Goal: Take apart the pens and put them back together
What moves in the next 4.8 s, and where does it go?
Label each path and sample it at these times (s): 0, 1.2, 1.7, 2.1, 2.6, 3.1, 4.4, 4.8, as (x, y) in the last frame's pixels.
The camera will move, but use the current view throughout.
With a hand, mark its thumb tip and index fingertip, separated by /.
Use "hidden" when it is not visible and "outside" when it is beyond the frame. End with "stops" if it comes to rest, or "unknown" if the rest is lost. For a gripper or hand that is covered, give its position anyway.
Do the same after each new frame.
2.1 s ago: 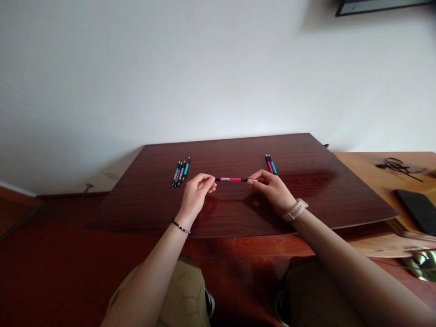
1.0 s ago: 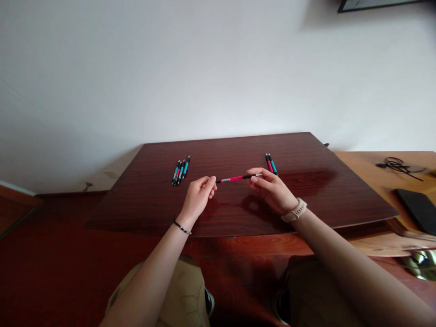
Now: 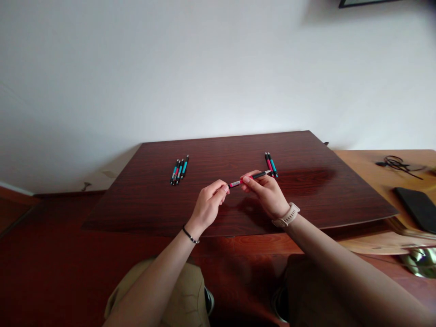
pink pen barrel: (236, 183) (236, 182) (236, 184) (236, 181) (230, 176) (230, 175) (225, 177) (215, 174)
black pen grip section: (259, 175) (259, 175) (259, 175) (255, 175) (249, 173) (249, 172) (247, 174) (254, 170)
left hand: (228, 186)/(228, 197) (228, 187)/(229, 190) (230, 191)/(231, 191) (226, 188)/(229, 186) (216, 179)/(219, 177) (216, 179)/(214, 178) (211, 173)/(210, 188) (202, 171)/(200, 184)
right hand: (244, 179)/(243, 180) (245, 177)/(243, 178) (245, 179)/(242, 180) (256, 170)/(246, 170) (258, 169)/(254, 171) (258, 169)/(254, 171) (256, 170)/(252, 172) (262, 167)/(259, 169)

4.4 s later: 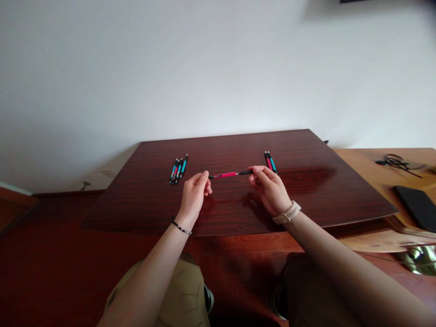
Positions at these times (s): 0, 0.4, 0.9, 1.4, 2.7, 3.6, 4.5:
pink pen barrel: (224, 175) (214, 173) (213, 172) (212, 172) hidden (209, 176) hidden
black pen grip section: (246, 173) (253, 169) (257, 167) (258, 167) (258, 167) (258, 167) (255, 168)
left hand: (209, 172)/(209, 186) (200, 170)/(199, 183) (202, 172)/(203, 183) (205, 178)/(203, 180) (203, 173)/(204, 173) (213, 190)/(218, 192) (228, 186)/(229, 180)
right hand: (255, 168)/(251, 170) (261, 165)/(258, 167) (265, 164)/(263, 165) (265, 164)/(263, 165) (265, 163)/(264, 165) (265, 163)/(264, 165) (262, 165)/(260, 166)

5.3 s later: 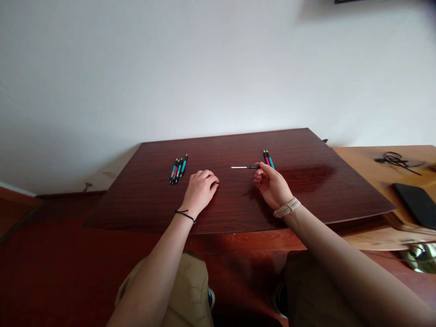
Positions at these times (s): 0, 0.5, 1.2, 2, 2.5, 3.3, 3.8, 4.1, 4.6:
black pen grip section: (253, 167) (254, 167) (252, 169) (247, 173) (251, 170) (250, 170) (238, 180) (241, 176) (244, 175)
thin white ink refill: (239, 167) (239, 167) (239, 169) (234, 175) (231, 172) (232, 174) (233, 178) stops
left hand: (217, 184)/(218, 184) (216, 176)/(220, 177) (217, 180)/(221, 178) (227, 178)/(227, 177) (217, 176)/(219, 177) (219, 179)/(221, 181) (232, 186)/(235, 185) stops
right hand: (260, 163)/(259, 165) (260, 163)/(259, 165) (260, 164)/(258, 167) (254, 167)/(251, 170) (258, 165)/(255, 167) (258, 165)/(255, 167) (244, 175)/(241, 176) (249, 172)/(245, 170) (251, 170)/(247, 167)

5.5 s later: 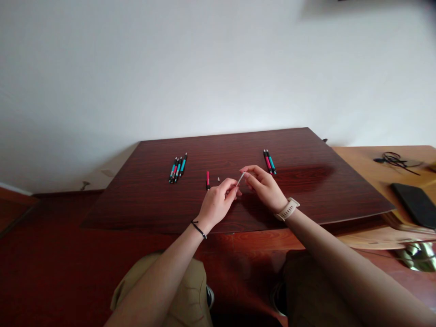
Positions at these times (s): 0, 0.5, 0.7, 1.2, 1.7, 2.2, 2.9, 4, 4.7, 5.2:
thin white ink refill: (240, 180) (240, 181) (240, 180) (237, 180) (230, 189) (232, 183) (228, 176) stops
left hand: (237, 190)/(240, 189) (238, 190)/(240, 192) (238, 189)/(240, 192) (234, 188)/(235, 191) (232, 196)/(229, 189) (230, 198)/(234, 197) (230, 190)/(232, 188) (234, 187)/(236, 184) (229, 182)/(230, 182) (230, 184)/(230, 186)
right hand: (244, 174)/(242, 174) (244, 176)/(244, 177) (243, 177)/(244, 178) (246, 175)/(248, 176) (241, 187)/(241, 187) (243, 184)/(244, 185) (241, 179)/(243, 179) (236, 180)/(237, 182) (236, 179)/(239, 186) (235, 182)/(237, 194)

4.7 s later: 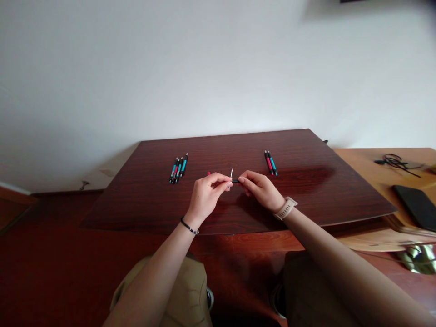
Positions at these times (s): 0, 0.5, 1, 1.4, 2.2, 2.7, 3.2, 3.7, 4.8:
black pen grip section: (236, 181) (236, 186) (234, 192) (255, 175) stops
silver pen tip cone: (230, 182) (232, 185) (223, 191) (223, 187) (227, 191) hidden hidden hidden hidden
left hand: (231, 182)/(231, 182) (231, 184)/(231, 186) (222, 186)/(218, 200) (222, 188)/(221, 190) (226, 193)/(228, 195) (233, 199)/(234, 195) (235, 200)/(237, 190) (235, 199)/(238, 189) (235, 203)/(237, 206)
right hand: (238, 179)/(241, 186) (237, 182)/(238, 194) (237, 197)/(235, 195) (256, 177)/(255, 175) (254, 176)/(258, 174) (235, 200)/(237, 197) (237, 198)/(237, 198) (241, 194)/(239, 194) (257, 178)/(260, 180)

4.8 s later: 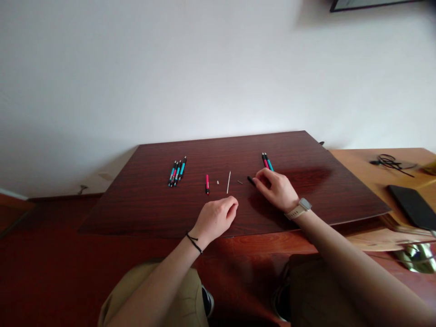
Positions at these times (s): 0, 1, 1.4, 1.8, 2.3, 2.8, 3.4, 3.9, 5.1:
pink pen barrel: (207, 184) (207, 184) (207, 184) (207, 184) (207, 184) (207, 184) (201, 180) (209, 178) (220, 184)
left hand: (234, 206)/(236, 209) (236, 208)/(235, 211) (235, 207)/(234, 211) (235, 207)/(235, 211) (230, 201)/(230, 205) (205, 183)/(197, 185) (200, 182)/(198, 183) (216, 177)/(213, 180) (234, 184)/(231, 187)
right hand: (255, 181)/(258, 183) (237, 198)/(242, 205) (236, 197)/(242, 204) (236, 197)/(242, 205) (236, 198)/(241, 204) (236, 198)/(242, 205) (236, 199)/(242, 204) (236, 198)/(242, 204) (239, 190)/(236, 191)

